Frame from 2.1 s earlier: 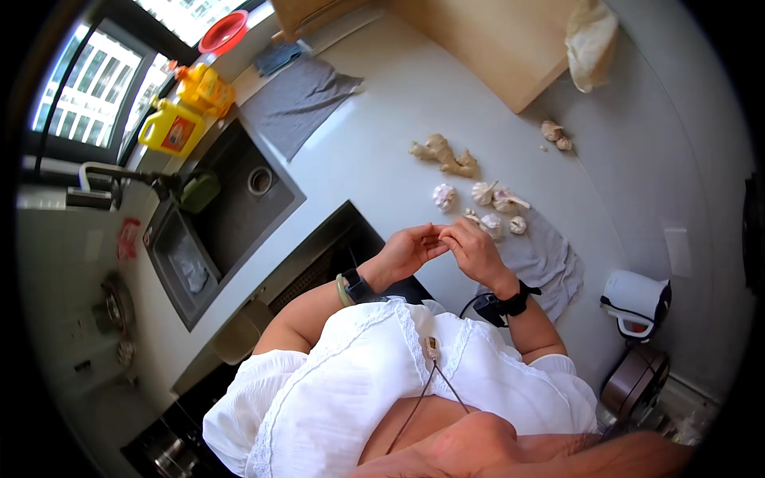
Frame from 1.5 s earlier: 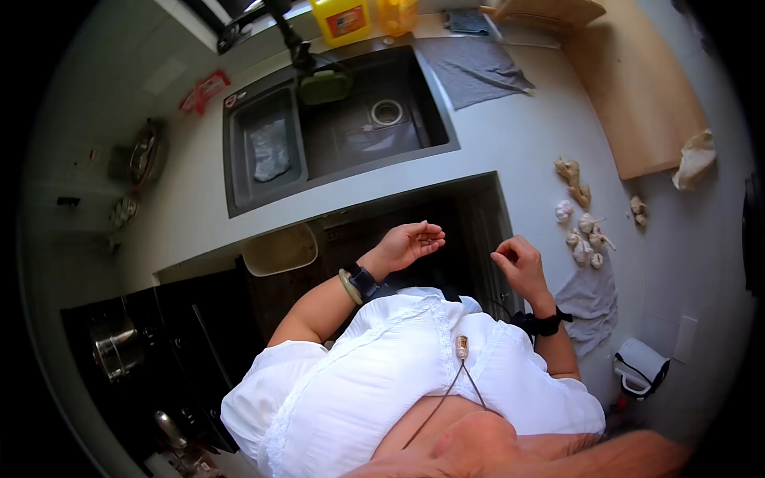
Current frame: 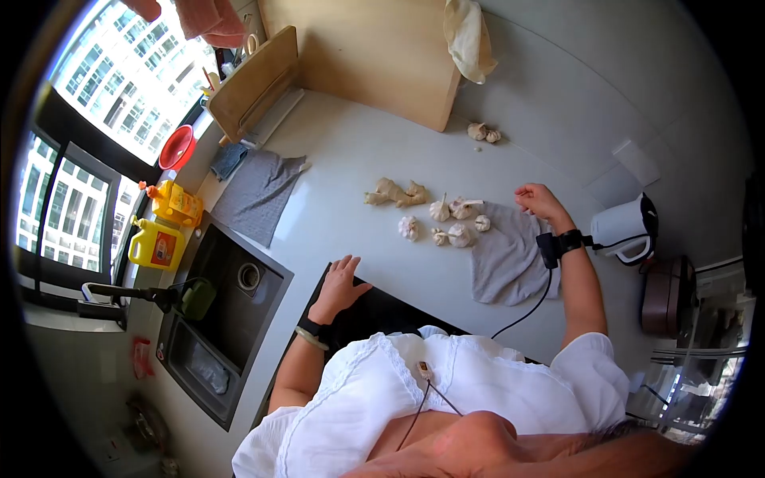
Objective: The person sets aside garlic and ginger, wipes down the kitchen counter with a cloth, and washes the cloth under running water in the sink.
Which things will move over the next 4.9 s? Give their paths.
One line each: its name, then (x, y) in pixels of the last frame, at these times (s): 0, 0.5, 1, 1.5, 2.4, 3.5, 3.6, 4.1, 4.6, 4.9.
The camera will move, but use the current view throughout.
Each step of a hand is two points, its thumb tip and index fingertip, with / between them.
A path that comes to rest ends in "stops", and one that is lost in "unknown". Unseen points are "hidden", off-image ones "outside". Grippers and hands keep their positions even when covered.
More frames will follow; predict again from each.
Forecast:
long-stemmed garlic bulb: (461, 209) (461, 206) (462, 151) (459, 122) stops
cream garlic bulb with pointed stem: (440, 210) (440, 210) (440, 210) (440, 210) (437, 209) (452, 131) stops
large white garlic bulb: (460, 235) (460, 235) (460, 235) (460, 235) (460, 235) (460, 235) (456, 235) (459, 206) (466, 144) (466, 143)
left hand: (368, 286)/(357, 258) (375, 275)/(366, 232) stops
right hand: (516, 198)/(516, 195) (479, 208)/(481, 201) (479, 148)/(481, 156) (470, 117)/(472, 120) (442, 199)/(442, 195) (464, 176)/(464, 174) (466, 222)/(466, 217) (466, 193)/(467, 192) (469, 137)/(471, 138) (469, 136)/(472, 135)

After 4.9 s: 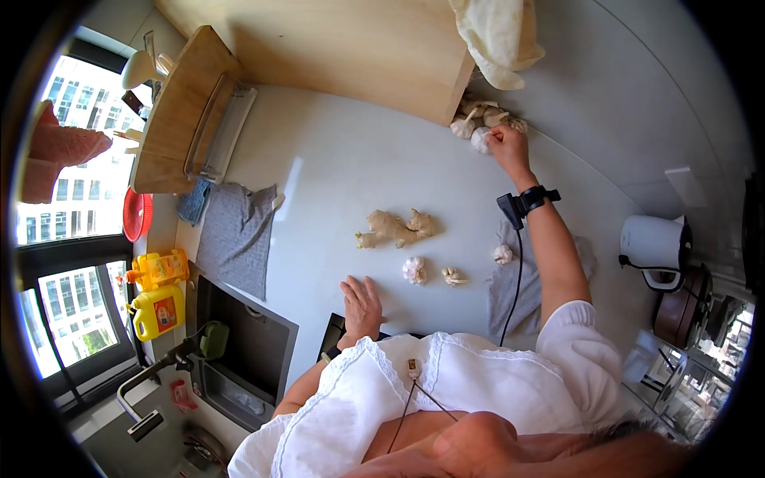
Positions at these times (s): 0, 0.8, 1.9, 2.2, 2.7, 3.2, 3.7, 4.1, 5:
pinkish ribbed garlic bulb: (415, 270) (415, 270) (436, 248) (502, 169) (512, 146) stops
small partial garlic bulb: (453, 276) (453, 276) (453, 276) (453, 276) (453, 276) (453, 276) (453, 276) (453, 276) (480, 233)
right hand: (486, 135)/(490, 132) (487, 194)/(489, 189) (448, 245)/(450, 245) (517, 169)/(519, 168) (524, 141)/(524, 142) (517, 135)/(518, 136) (525, 136)/(527, 128) (522, 135)/(524, 122) (499, 235)/(500, 233)

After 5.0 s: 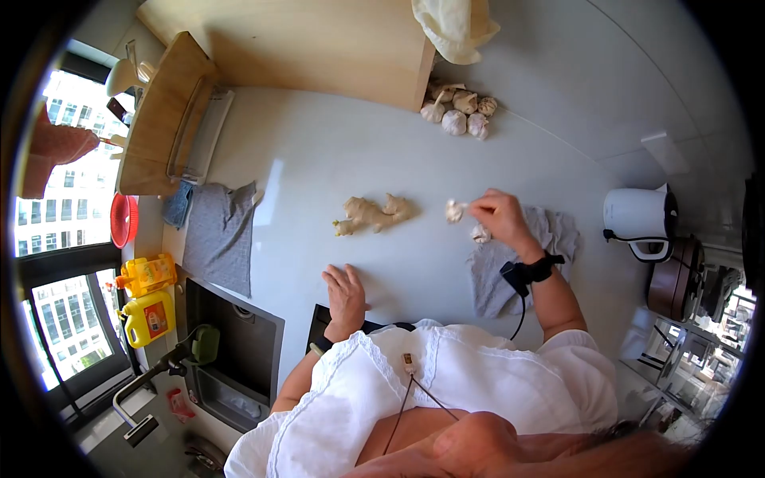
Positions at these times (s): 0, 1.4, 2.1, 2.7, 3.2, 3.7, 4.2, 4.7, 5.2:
small partial garlic bulb: (454, 212) (501, 116) (501, 116) (501, 116) (501, 116) (501, 116) hidden hidden hidden
small round garlic bulb: (480, 233) (480, 233) (500, 175) (496, 131) stops
ginger root: (373, 214) (373, 214) (373, 214) (373, 214) (366, 215) (366, 213) (499, 111) (481, 95) (481, 101)
right hand: (474, 210)/(474, 208) (498, 203)/(496, 186) (506, 172)/(506, 170) (494, 129)/(495, 117) (385, 230)/(372, 202) (384, 227)/(368, 201) (499, 137)/(509, 112) (493, 118)/(495, 89) (528, 156)/(541, 134)

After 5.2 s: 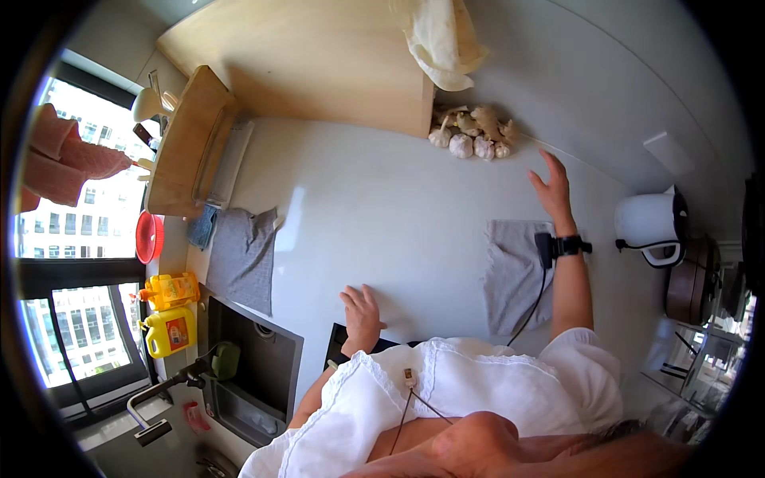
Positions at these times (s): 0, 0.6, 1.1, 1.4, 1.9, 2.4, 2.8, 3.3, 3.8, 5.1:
light grey cloth: (526, 277) (505, 279) (419, 286) (363, 244) (303, 187) (257, 175) (264, 205) (346, 295) (311, 314) (282, 337)
left hand: (381, 326)/(362, 287) (444, 331)/(440, 291) (414, 320)/(404, 278) (378, 281)/(355, 236) (331, 218)/(303, 183) (303, 195)/(266, 186) (316, 238)/(283, 212) (369, 322)/(352, 282) (340, 319)/(306, 294) (323, 350)/(289, 333)
right hand: (532, 172)/(542, 149) (476, 260)/(495, 233) (424, 271)/(445, 242) (378, 226)/(402, 198) (315, 177)/(323, 149) (269, 176)/(260, 164) (281, 204)/(266, 194) (382, 269)/(388, 242) (337, 278)/(344, 248) (308, 321)/(306, 296)

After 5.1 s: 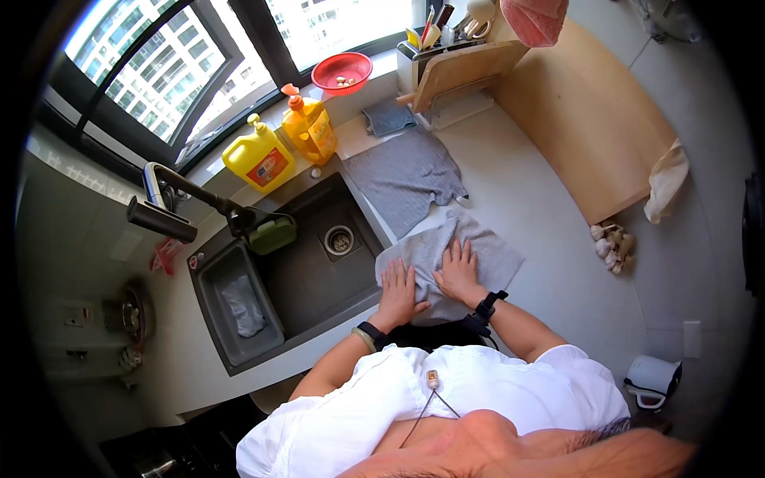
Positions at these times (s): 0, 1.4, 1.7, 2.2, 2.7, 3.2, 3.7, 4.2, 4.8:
light grey cloth: (446, 265) (434, 239) (402, 196) (361, 168) (372, 176) (417, 246) (416, 269) (420, 214) (416, 228)
left hand: (428, 304)/(412, 267) (431, 275)/(418, 237) (404, 223)/(384, 191) (381, 188)/(349, 168) (389, 204)/(360, 182) (417, 297)/(408, 259) (396, 334)/(392, 295) (432, 297)/(428, 258) (404, 270)/(399, 253)

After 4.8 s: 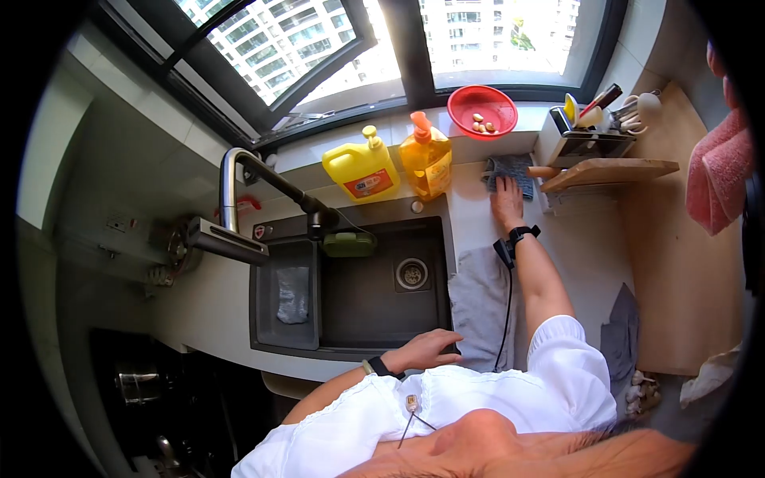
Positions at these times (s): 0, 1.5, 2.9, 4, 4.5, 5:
light grey cloth: (483, 306) (483, 306) (483, 306) (497, 325) (499, 327) (499, 333)
dark grey cloth: (620, 339) (620, 339) (621, 338) (582, 306) (582, 290) (589, 313)
left hand: (459, 359)/(462, 337) (431, 335)/(433, 329) (390, 455)/(429, 458) (472, 386)/(497, 349) (468, 389)/(494, 350) (455, 385)/(484, 356)
right hand: (496, 193)/(498, 177) (495, 207)/(512, 184) (597, 348)/(621, 340) (565, 301)/(590, 286) (561, 291)/(585, 272) (638, 318)/(655, 291)

